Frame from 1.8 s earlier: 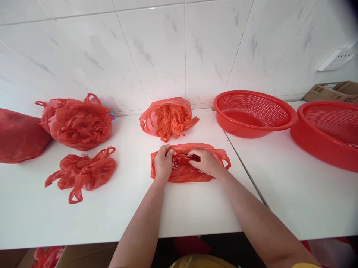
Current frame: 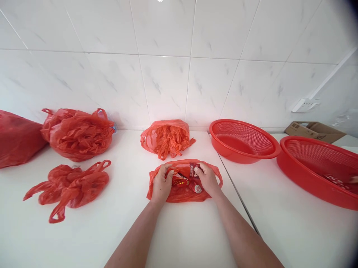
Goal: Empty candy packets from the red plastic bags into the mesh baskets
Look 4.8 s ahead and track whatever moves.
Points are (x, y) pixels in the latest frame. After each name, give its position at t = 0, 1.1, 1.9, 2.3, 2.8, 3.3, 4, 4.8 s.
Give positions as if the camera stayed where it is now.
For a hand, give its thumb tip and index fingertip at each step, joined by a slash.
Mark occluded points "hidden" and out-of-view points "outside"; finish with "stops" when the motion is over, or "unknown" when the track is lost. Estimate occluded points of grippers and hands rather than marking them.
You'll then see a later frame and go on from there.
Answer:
small red candy packet with pale seal: (197, 189) (197, 189) (197, 189) (197, 189) (200, 185) (197, 179) (196, 173) hidden
left hand: (172, 171)/(172, 166) (167, 169)/(168, 163) (165, 168)/(165, 165) (166, 168)/(164, 166) (174, 174)/(177, 171) (173, 174)/(175, 169) (175, 174)/(177, 168) (170, 174)/(176, 171)
right hand: (197, 167)/(199, 173) (189, 176)/(189, 167) (199, 169)/(197, 170) (197, 169)/(198, 171) (197, 193)/(198, 185) (201, 177)/(195, 174) (191, 174)/(189, 168) (194, 172)/(193, 167)

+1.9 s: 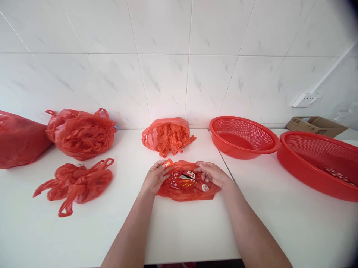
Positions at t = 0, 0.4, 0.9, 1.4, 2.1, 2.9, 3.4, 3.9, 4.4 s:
small red candy packet with pale seal: (205, 187) (205, 187) (198, 179) (195, 173) (193, 167) hidden hidden hidden hidden
left hand: (166, 164)/(166, 162) (167, 165)/(165, 162) (175, 170)/(177, 167) (174, 170)/(176, 165) (176, 170)/(177, 164) (171, 170)/(177, 168) (173, 173)/(177, 167) (172, 172)/(177, 166) (177, 172)/(181, 166)
right hand: (199, 165)/(198, 166) (198, 165)/(198, 167) (198, 189)/(199, 181) (201, 172)/(195, 170) (192, 170)/(189, 164) (194, 168)/(194, 163) (186, 182)/(181, 178) (194, 168)/(191, 164) (194, 166)/(191, 164)

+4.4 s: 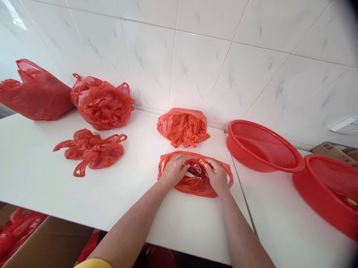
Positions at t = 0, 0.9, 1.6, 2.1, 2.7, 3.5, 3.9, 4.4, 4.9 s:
left hand: (188, 165)/(193, 160) (193, 170)/(195, 169) (183, 158)/(185, 158) (191, 166)/(193, 162) (189, 164)/(187, 169) (185, 160)/(186, 158) (190, 166)/(191, 166) (185, 161)/(187, 162) (184, 161)/(186, 159)
right hand: (206, 164)/(202, 161) (199, 169)/(197, 172) (205, 165)/(200, 163) (203, 166)/(196, 166) (201, 167)/(199, 171) (206, 164)/(205, 168) (202, 166)/(200, 163) (212, 162)/(213, 169) (207, 163)/(204, 168)

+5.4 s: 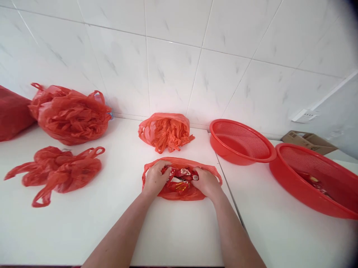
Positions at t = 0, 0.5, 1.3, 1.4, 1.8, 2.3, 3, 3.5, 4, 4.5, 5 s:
red candy packet with white dots: (170, 176) (174, 174) (173, 174) (173, 174) (172, 174) (171, 175) (172, 175) (172, 173) (182, 171) stops
small red candy packet with pale seal: (195, 177) (200, 172) (185, 172) (185, 172) (189, 166) hidden hidden hidden hidden hidden hidden
left hand: (171, 167)/(174, 165) (171, 168)/(175, 167) (172, 168)/(175, 166) (172, 168)/(175, 166) (169, 166)/(173, 164) (167, 166)/(173, 163) (168, 171)/(169, 165) (168, 168)/(170, 166) (171, 166)/(172, 163) (181, 174)/(183, 170) (178, 172)/(179, 175)
right hand: (196, 181)/(195, 173) (201, 172)/(197, 168) (191, 173)/(187, 170) (191, 176)/(184, 169) (196, 167)/(189, 165) (191, 168)/(187, 170) (194, 168)/(189, 165) (189, 169)/(185, 165) (184, 171)/(185, 175) (186, 170)/(186, 172) (186, 169)/(182, 169)

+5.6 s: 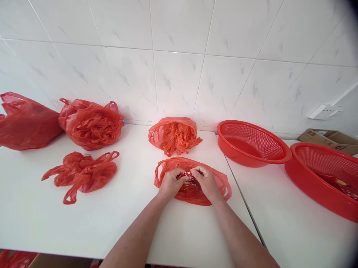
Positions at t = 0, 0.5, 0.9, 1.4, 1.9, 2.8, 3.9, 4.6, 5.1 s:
red candy packet with white dots: (189, 176) (190, 177) (188, 178) (187, 175) (180, 171) hidden hidden hidden hidden
red and gold candy packet: (189, 187) (189, 187) (189, 187) (189, 187) (189, 187) (189, 186) (187, 175) (188, 170) (189, 172)
left hand: (188, 177)/(188, 178) (185, 172)/(184, 177) (182, 171)/(182, 176) (185, 174)/(185, 173) (175, 172)/(176, 166) (191, 191)/(190, 182) (182, 169)/(180, 172) (189, 176)/(192, 176) (186, 173)/(186, 171)
right hand: (194, 170)/(191, 174) (196, 168)/(201, 177) (193, 170)/(198, 178) (194, 169)/(198, 179) (203, 167)/(202, 159) (196, 175)/(192, 170) (191, 173)/(199, 180) (186, 179)/(186, 169) (193, 176)/(191, 167)

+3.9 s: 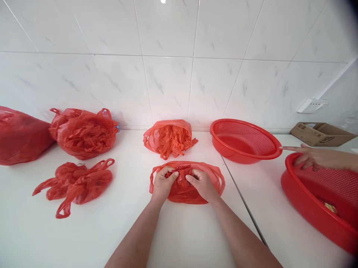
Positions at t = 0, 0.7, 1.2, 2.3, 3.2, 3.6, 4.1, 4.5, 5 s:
red and gold candy packet: (182, 177) (183, 172) (185, 174) (189, 173) (187, 176) (187, 178) (181, 178) stops
left hand: (178, 172)/(177, 175) (186, 178)/(188, 178) (182, 175)/(182, 174) (187, 181)/(186, 176) (182, 175)/(180, 178) (185, 179)/(184, 177) (179, 173)/(179, 175) (182, 176)/(183, 176) (180, 174)/(180, 176)
right hand: (187, 175)/(196, 182) (182, 181)/(183, 171) (189, 178)/(187, 169) (194, 169)/(192, 170) unknown

